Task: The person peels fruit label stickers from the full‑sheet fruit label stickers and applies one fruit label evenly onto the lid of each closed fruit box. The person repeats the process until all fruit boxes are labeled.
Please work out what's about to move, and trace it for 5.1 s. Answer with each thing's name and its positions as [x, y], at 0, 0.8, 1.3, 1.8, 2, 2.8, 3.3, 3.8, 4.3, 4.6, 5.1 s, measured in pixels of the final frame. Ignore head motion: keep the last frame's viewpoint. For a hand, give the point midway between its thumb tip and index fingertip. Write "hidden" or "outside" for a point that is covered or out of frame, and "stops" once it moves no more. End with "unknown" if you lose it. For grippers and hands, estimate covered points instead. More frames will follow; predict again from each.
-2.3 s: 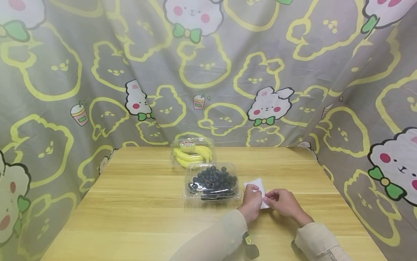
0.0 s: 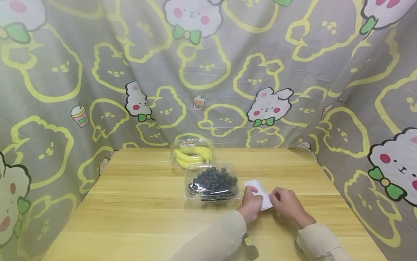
white sticker sheet: [259, 194] [260, 195] [261, 195] [261, 195] [261, 195] [262, 195] [263, 195] [264, 198] [264, 198] [267, 199] [264, 196]
round fruit label sticker: hidden [272, 197] [275, 194] [277, 194] [277, 193] [281, 191] [284, 190] [289, 189] [288, 189] [285, 189] [280, 188]
left hand: [261, 196] [260, 200] [259, 201] [259, 202] [259, 202] [261, 203] [260, 203] [260, 204] [261, 203] [264, 203] [265, 205]
right hand: [272, 199] [278, 195] [282, 193] [284, 192] [285, 192] [289, 189] [294, 187] [298, 187] [298, 187] [295, 187] [290, 185]

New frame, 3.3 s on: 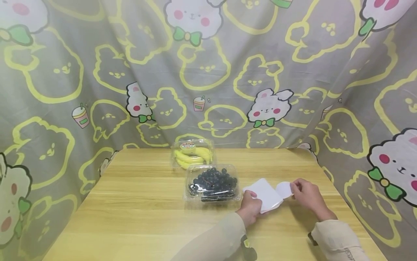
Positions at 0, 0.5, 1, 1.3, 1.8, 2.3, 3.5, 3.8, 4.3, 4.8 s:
round fruit label sticker: [284, 190] [289, 189] [288, 189] [285, 190] [281, 189] [277, 189] [272, 183] [271, 182] [274, 185] [272, 186]
left hand: [261, 204] [260, 204] [261, 203] [264, 203] [265, 205] [265, 203] [274, 187] [273, 189] [270, 189] [268, 187]
right hand: [294, 188] [298, 187] [298, 188] [295, 187] [290, 186] [286, 186] [279, 185] [277, 186] [281, 179] [280, 182]

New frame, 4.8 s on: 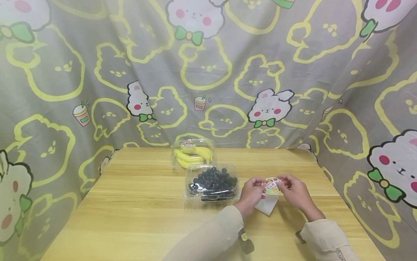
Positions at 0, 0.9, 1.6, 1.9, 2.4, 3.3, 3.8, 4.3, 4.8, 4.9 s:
round fruit label sticker: [272, 186] [265, 184] [257, 182] [252, 179] [245, 177] [234, 175] [227, 174] [221, 174] [218, 174] [217, 174]
left hand: [268, 187] [261, 185] [254, 182] [250, 180] [242, 176] [229, 176] [222, 175] [216, 175] [212, 175] [212, 175]
right hand: [280, 182] [273, 181] [265, 179] [261, 178] [253, 175] [241, 173] [234, 173] [228, 173] [224, 174] [223, 174]

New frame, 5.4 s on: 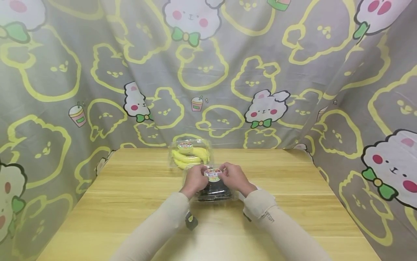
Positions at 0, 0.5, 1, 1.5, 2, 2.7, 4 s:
left hand: [207, 176] [206, 176] [206, 177] [206, 177] [206, 178] [199, 166] [180, 179]
right hand: [219, 174] [219, 175] [219, 175] [218, 177] [218, 179] [223, 168] [234, 177]

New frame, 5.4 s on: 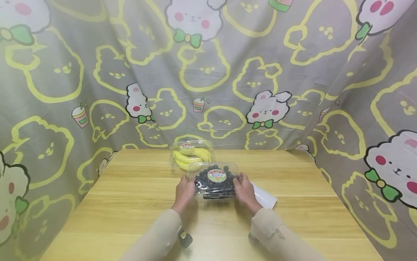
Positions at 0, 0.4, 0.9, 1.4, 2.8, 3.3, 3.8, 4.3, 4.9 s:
clear plastic box of dark grapes: [215, 182] [220, 179] [228, 176] [235, 173] [245, 162] stops
round fruit label sticker: [216, 175] [221, 172] [229, 168] [236, 166] [245, 154] stops
left hand: [189, 176] [193, 173] [201, 169] [209, 165] [221, 154] [223, 154] [224, 153] [225, 153] [228, 156]
right hand: [239, 176] [245, 172] [253, 168] [261, 165] [269, 153] [268, 153] [268, 152] [267, 155] [266, 155]

